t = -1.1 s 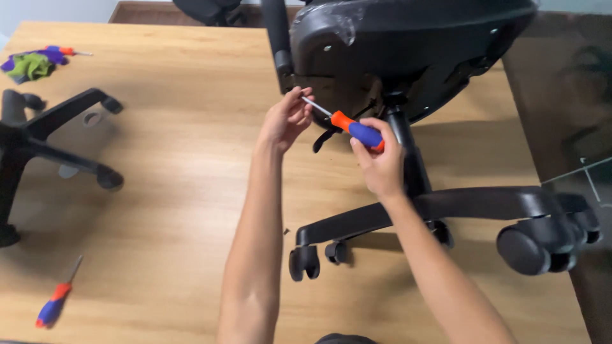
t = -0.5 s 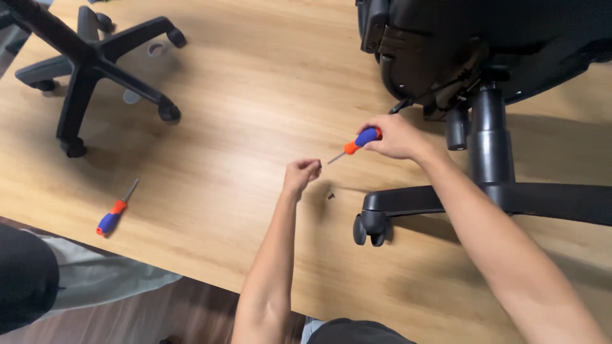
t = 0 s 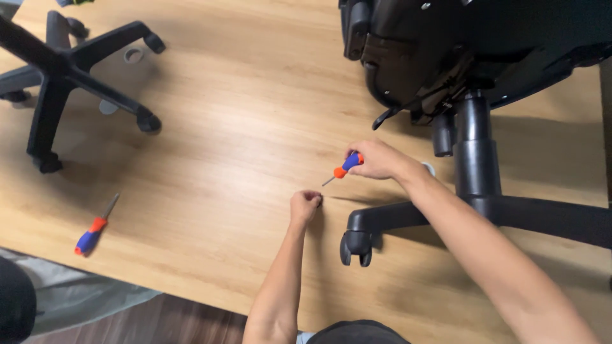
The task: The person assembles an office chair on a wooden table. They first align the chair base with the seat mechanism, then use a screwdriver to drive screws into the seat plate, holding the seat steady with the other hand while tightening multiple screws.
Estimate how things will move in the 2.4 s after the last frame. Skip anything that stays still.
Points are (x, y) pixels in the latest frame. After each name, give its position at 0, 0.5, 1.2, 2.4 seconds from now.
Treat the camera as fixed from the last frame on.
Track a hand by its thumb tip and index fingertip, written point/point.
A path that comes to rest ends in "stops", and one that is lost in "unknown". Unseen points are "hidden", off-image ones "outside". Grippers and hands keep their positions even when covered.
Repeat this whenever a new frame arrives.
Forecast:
blue and orange screwdriver: (343, 169) (344, 173) (378, 132) (417, 92)
small black screw: (320, 199) (317, 191) (347, 100) (393, 37)
black office chair: (472, 97) (472, 97) (472, 97) (474, 75)
left hand: (319, 197)/(319, 194) (315, 191)/(313, 187) (349, 108)/(356, 94) (417, 44)/(402, 35)
right hand: (351, 172)/(348, 158) (351, 175)/(352, 163) (372, 147)/(379, 140) outside

